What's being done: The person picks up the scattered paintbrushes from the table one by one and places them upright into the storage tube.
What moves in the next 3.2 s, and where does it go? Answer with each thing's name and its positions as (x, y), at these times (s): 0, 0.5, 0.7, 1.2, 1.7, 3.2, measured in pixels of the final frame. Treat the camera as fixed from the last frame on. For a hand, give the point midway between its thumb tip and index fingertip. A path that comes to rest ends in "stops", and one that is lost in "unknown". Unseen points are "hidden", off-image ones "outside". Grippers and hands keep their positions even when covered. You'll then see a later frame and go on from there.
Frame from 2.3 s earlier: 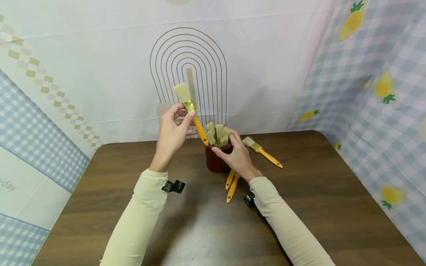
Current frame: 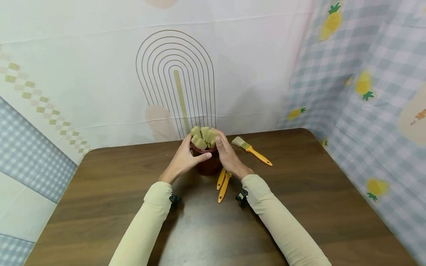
wide paintbrush with orange handle: (252, 150) (252, 150) (252, 150) (252, 150) (250, 149) (231, 121)
right hand: (214, 135) (214, 132) (227, 127) (250, 131) (251, 147) (234, 121)

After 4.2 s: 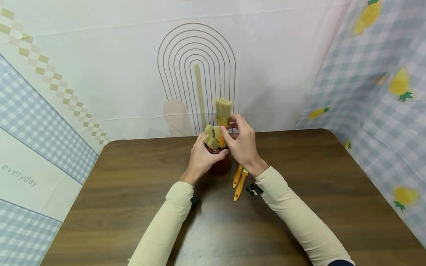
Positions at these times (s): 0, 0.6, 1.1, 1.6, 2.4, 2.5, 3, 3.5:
wide paintbrush with orange handle: (223, 126) (223, 134) (218, 138) (222, 135) (213, 142) (214, 141) stops
right hand: (224, 122) (226, 134) (222, 140) (225, 134) (215, 139) (216, 139) (222, 134) (229, 130)

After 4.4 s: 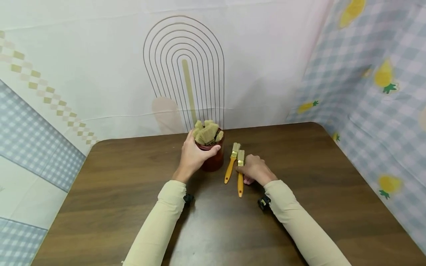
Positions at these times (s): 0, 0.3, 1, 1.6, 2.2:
narrow paintbrush with orange handle: (240, 172) (245, 173) (251, 147) (246, 116) (224, 100)
right hand: (241, 172) (246, 172) (250, 141) (248, 110) (226, 94)

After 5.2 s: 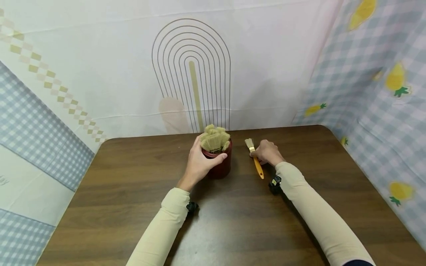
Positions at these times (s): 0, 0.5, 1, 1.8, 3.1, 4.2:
narrow paintbrush with orange handle: (255, 157) (258, 153) (264, 128) (240, 104) (226, 132) hidden
right hand: (254, 157) (257, 148) (265, 121) (244, 96) (229, 128) (234, 141)

